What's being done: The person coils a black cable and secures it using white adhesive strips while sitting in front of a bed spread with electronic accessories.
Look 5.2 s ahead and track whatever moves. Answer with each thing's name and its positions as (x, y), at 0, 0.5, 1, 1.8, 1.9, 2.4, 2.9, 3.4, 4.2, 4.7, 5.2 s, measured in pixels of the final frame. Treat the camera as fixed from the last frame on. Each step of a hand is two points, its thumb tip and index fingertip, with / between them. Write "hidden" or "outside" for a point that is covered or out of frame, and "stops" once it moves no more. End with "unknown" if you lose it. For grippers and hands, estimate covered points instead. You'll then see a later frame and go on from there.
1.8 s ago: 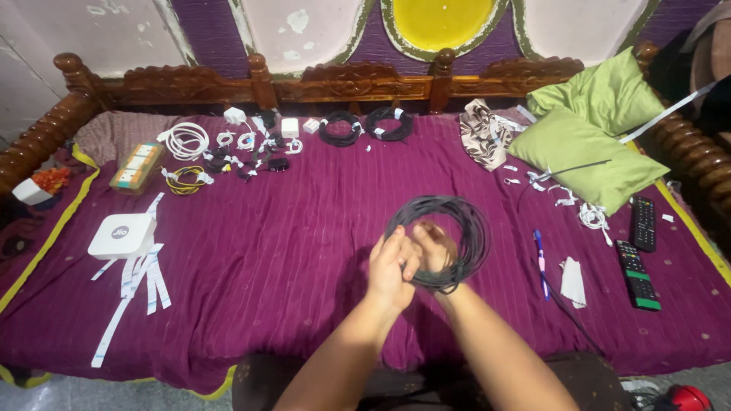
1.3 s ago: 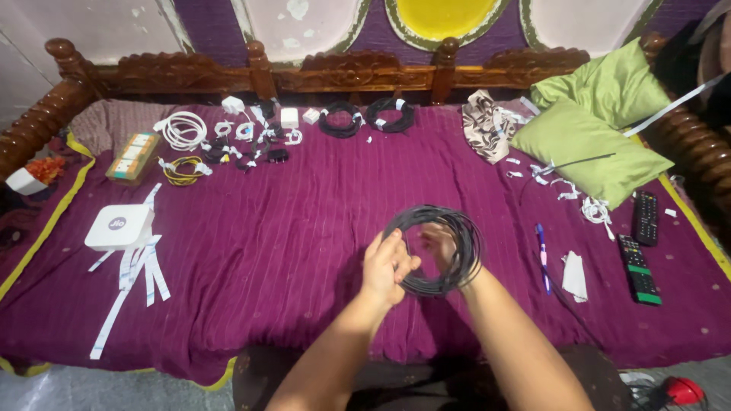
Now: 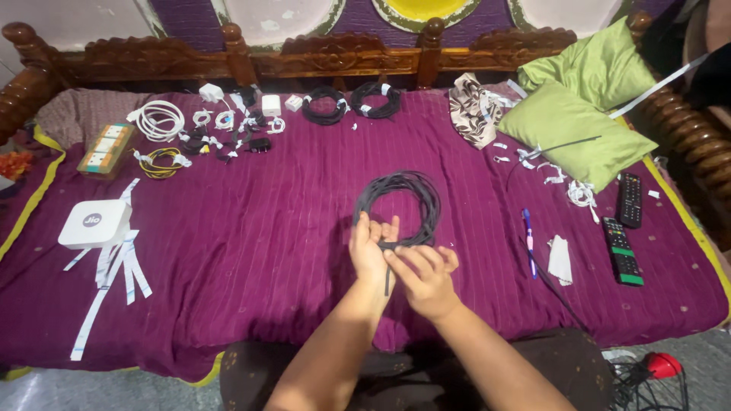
black cable coil: (397, 211) (425, 228) (425, 277) (421, 278) (419, 279) (419, 284) (418, 283) (419, 283) (420, 286) (420, 283) (416, 278)
left hand: (362, 214)/(370, 227) (395, 227)/(402, 226) (420, 255)/(421, 241) (410, 271)/(413, 261) (410, 273)/(412, 264) (405, 279)/(407, 271) (404, 280)/(406, 272) (406, 280)/(410, 275) (407, 276)/(411, 271) (406, 277)/(411, 265) (406, 260)/(409, 252)
right hand: (401, 267)/(388, 255) (439, 238)/(444, 216) (440, 258)/(438, 239) (436, 258)/(435, 250) (437, 260)/(436, 253) (436, 266)/(433, 260) (431, 270)/(426, 261) (437, 272)/(426, 261) (436, 276)/(430, 270) (427, 282)/(446, 260) (438, 259)/(434, 245)

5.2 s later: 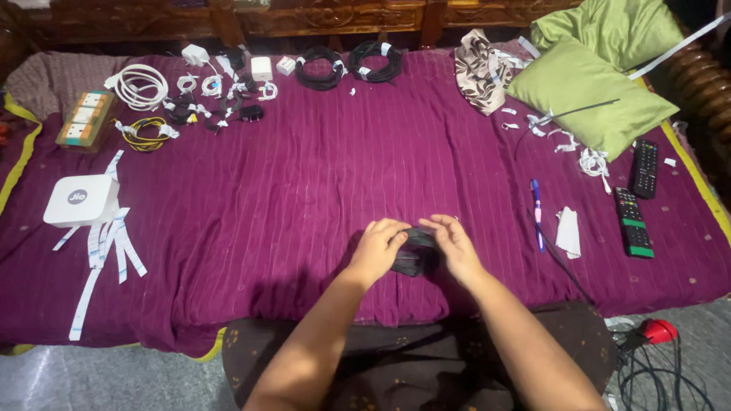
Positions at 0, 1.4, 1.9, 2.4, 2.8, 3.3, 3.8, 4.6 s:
black cable coil: (415, 251) (404, 224) (386, 195) (369, 191) (378, 180) (383, 169) (394, 166) (394, 166)
white adhesive strip: hidden hidden hidden (484, 57) (484, 57) (484, 57) (484, 57) (503, 71)
left hand: (405, 234)/(408, 226) (383, 242)/(374, 223) (373, 223)/(358, 199) (357, 244)/(339, 219) (371, 231)/(353, 211) (370, 223)/(356, 200) (375, 215)/(355, 191) (379, 245)/(352, 216)
right hand: (437, 232)/(434, 218) (437, 237)/(442, 222) (421, 207)/(428, 189) (399, 234)/(408, 214) (411, 219)/(421, 200) (401, 222)/(400, 206) (415, 213)/(427, 193) (480, 121)/(491, 110)

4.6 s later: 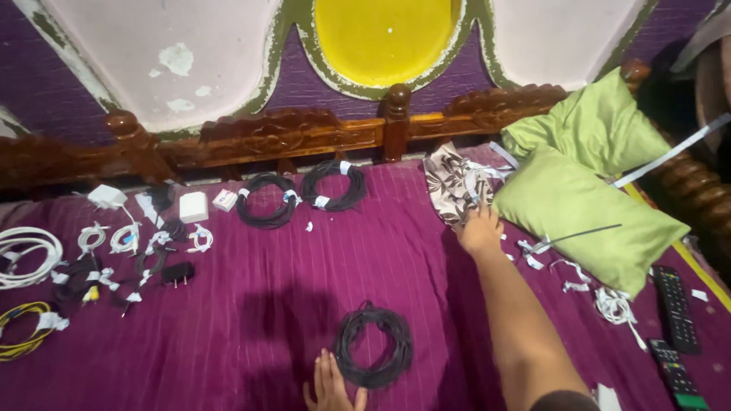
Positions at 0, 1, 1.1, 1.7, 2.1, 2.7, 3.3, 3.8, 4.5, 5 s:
black cable coil: (373, 346) (369, 294) (366, 312) outside outside outside outside outside outside outside
white adhesive strip: (472, 188) (449, 293) (451, 306) (492, 369) (543, 408) (510, 393) outside outside outside outside
left hand: (365, 384)/(328, 351) (361, 321)/(359, 297) (361, 322)/(363, 301) outside/(416, 404) (450, 409)/(443, 389) outside/(437, 408) (427, 406)/(425, 395) (386, 382)/(392, 377) (436, 399)/(437, 390) outside
right hand: (456, 225)/(465, 211) (449, 341)/(446, 334) (452, 346)/(448, 339) (503, 369)/(503, 361) (521, 368)/(525, 369) (470, 377)/(469, 372) (445, 398)/(443, 375) (461, 410)/(454, 391) (487, 390)/(484, 375) (479, 396)/(478, 382)

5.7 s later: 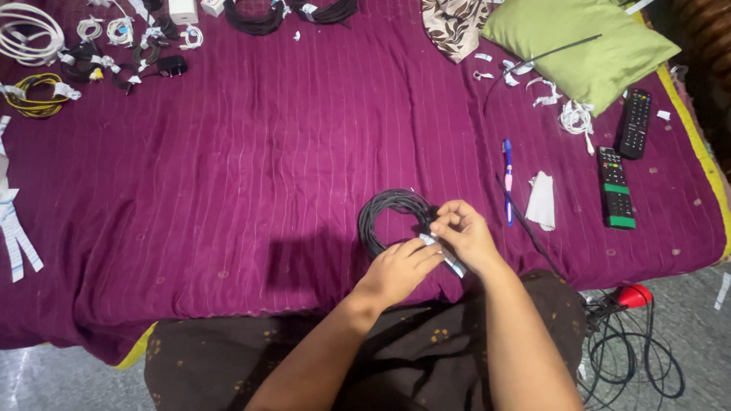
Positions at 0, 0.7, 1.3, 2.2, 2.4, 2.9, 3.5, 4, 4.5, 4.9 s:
black cable coil: (396, 226) (396, 226) (388, 212) (400, 218) (404, 219) (412, 216) (456, 250) (431, 251) stops
white adhesive strip: (441, 251) (436, 237) (416, 225) (406, 228) (412, 225) (430, 228) (434, 222) (417, 223) (407, 233) (399, 234)
left hand: (424, 269)/(441, 254) (415, 263)/(430, 235) (403, 240)/(399, 207) (394, 228)/(399, 212) (392, 219)/(397, 208) (424, 221)/(428, 213) (430, 221)/(435, 207) (411, 227)/(412, 211) (404, 235)/(401, 211) (394, 234)/(392, 230)
right hand: (434, 226)/(438, 214) (462, 202)/(453, 186) (415, 227)/(414, 200) (416, 232)/(415, 235) (422, 235)/(420, 236) (426, 234)/(417, 234) (442, 231)/(450, 235) (428, 228)/(424, 225) (414, 231)/(408, 226) (397, 247)/(400, 229)

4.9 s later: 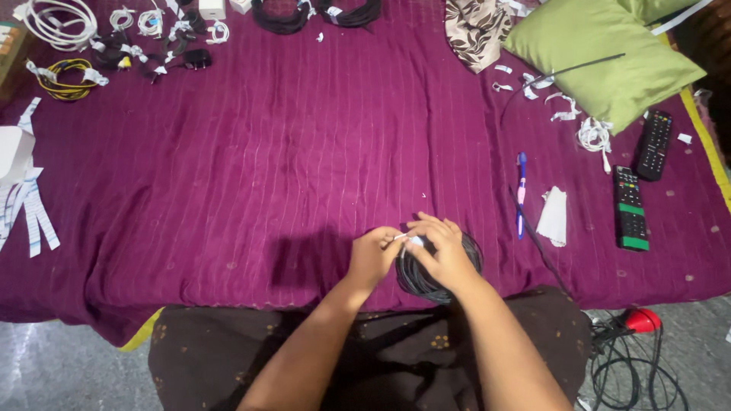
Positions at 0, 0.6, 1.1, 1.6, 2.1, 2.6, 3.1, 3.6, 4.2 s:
black cable coil: (439, 263) (441, 264) (440, 263) (438, 261) (429, 249) (421, 236) (414, 232) (408, 228) (403, 231)
white adhesive strip: (410, 239) (404, 241) (407, 238) (403, 246) (421, 222) (433, 226) (428, 226) (419, 222) (417, 230)
left hand: (405, 239)/(403, 235) (401, 242)/(404, 238) (405, 247)/(405, 242) (403, 250)/(404, 246) (432, 250)/(417, 219) (434, 243)/(430, 206) (424, 235)/(428, 213) (416, 233)/(420, 204) (415, 231)/(416, 216)
right hand: (407, 252)/(411, 234) (408, 247)/(413, 245) (407, 237)/(415, 235) (407, 253)/(405, 240) (430, 227)/(432, 222) (436, 233)/(439, 230) (433, 233)/(438, 227) (417, 235)/(427, 209) (414, 244)/(430, 213)

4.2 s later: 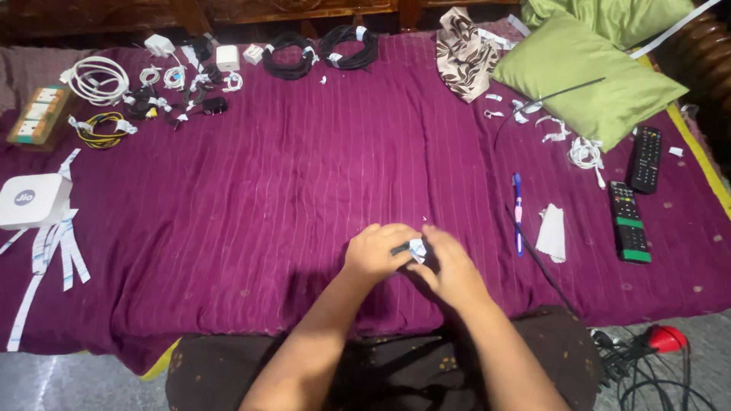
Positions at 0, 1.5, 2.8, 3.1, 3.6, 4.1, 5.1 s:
black cable coil: (403, 250) (411, 251) (418, 248) (418, 248) (419, 249) (422, 249) (393, 243)
white adhesive strip: (417, 249) (424, 244) (430, 238) (429, 239) (432, 243) (435, 243) (394, 215)
left hand: (415, 249)/(415, 235) (420, 259)/(424, 232) (425, 255)/(427, 229) (425, 255)/(428, 230) (425, 255)/(427, 229) (427, 255)/(430, 229) (399, 227)/(392, 204)
right hand: (415, 263)/(428, 231) (428, 245)/(433, 236) (434, 250)/(434, 241) (434, 253)/(431, 244) (436, 250)/(439, 243) (438, 248)/(448, 237) (425, 262)/(453, 219)

